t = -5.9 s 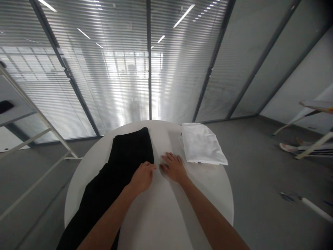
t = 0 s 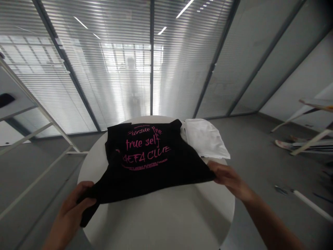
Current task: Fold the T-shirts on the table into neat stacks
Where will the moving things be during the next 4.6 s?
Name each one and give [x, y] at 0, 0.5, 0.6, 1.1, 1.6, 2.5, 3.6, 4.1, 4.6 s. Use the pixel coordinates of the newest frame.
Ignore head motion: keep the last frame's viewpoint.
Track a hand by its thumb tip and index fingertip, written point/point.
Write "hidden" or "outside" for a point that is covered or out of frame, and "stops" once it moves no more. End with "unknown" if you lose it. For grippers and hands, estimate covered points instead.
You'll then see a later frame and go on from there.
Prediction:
black T-shirt with pink lettering: [146, 162] [147, 172] [147, 172] [146, 177] [146, 180] [148, 197] [148, 186] stops
right hand: [210, 176]/[215, 179] [204, 185]/[201, 189] [195, 179]/[192, 181] [174, 186]/[173, 187] [193, 174]/[195, 170] [201, 178]/[198, 175] [159, 141]/[158, 137] [157, 149]/[154, 149] [158, 135]/[155, 133]

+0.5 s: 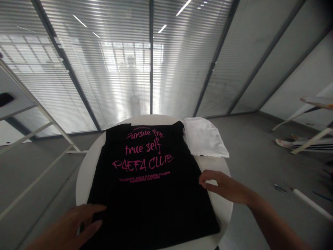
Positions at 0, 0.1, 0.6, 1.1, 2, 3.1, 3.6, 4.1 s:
black T-shirt with pink lettering: [146, 171] [146, 171] [145, 175] [145, 178] [147, 195] [147, 184] [145, 182] [145, 182]
right hand: [202, 183]/[199, 187] [194, 177]/[190, 179] [172, 184]/[171, 185] [191, 173]/[193, 169] [199, 176]/[197, 174] [158, 140]/[157, 135] [156, 147]/[153, 147] [157, 134]/[154, 131]

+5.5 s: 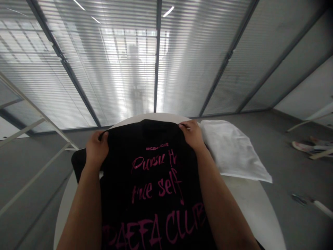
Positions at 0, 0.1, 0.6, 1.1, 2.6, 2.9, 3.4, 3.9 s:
left hand: [107, 133]/[107, 134] [105, 134]/[103, 133] [134, 148]/[133, 141] [134, 148]/[133, 141] [134, 149]/[133, 142] [134, 148]/[131, 141] [131, 148]/[128, 141] [131, 148]/[129, 141]
right hand: [181, 125]/[179, 124] [184, 123]/[182, 122] [181, 144]/[179, 136] [182, 141]/[179, 141] [175, 137]/[177, 122] [173, 135]/[173, 131] [182, 133]/[180, 129] [183, 139]/[190, 139]

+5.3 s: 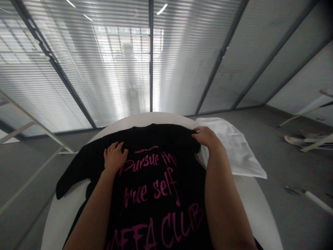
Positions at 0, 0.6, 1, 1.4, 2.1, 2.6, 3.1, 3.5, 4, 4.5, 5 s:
black T-shirt with pink lettering: [151, 210] [152, 210] [151, 211] [152, 212] [151, 213] [152, 212] [151, 212] [151, 212] [153, 206] [152, 203] [150, 205]
right hand: [193, 135]/[193, 130] [200, 136]/[201, 135] [207, 130]/[204, 129] unknown

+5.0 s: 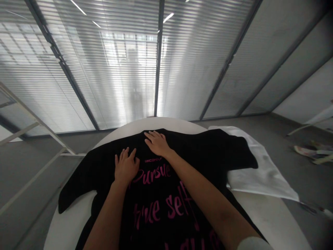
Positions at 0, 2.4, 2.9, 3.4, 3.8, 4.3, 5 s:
black T-shirt with pink lettering: [162, 225] hidden hidden hidden [167, 243] [171, 247] [167, 241]
right hand: [148, 139]/[147, 133] [159, 169]/[158, 162] stops

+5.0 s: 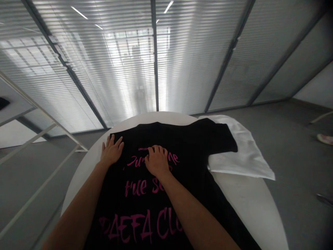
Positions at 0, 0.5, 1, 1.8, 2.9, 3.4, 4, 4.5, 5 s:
black T-shirt with pink lettering: [150, 208] [152, 208] [152, 208] [155, 207] stops
left hand: [124, 146]/[122, 139] [130, 149]/[126, 141] [141, 155]/[137, 145] stops
right hand: [148, 156]/[148, 151] [148, 155]/[148, 150] [184, 133]/[185, 128] [215, 130]/[216, 130] [216, 128]/[212, 121] [201, 123]/[200, 112] [173, 146]/[179, 137] [171, 148]/[175, 139] [171, 151]/[178, 141]

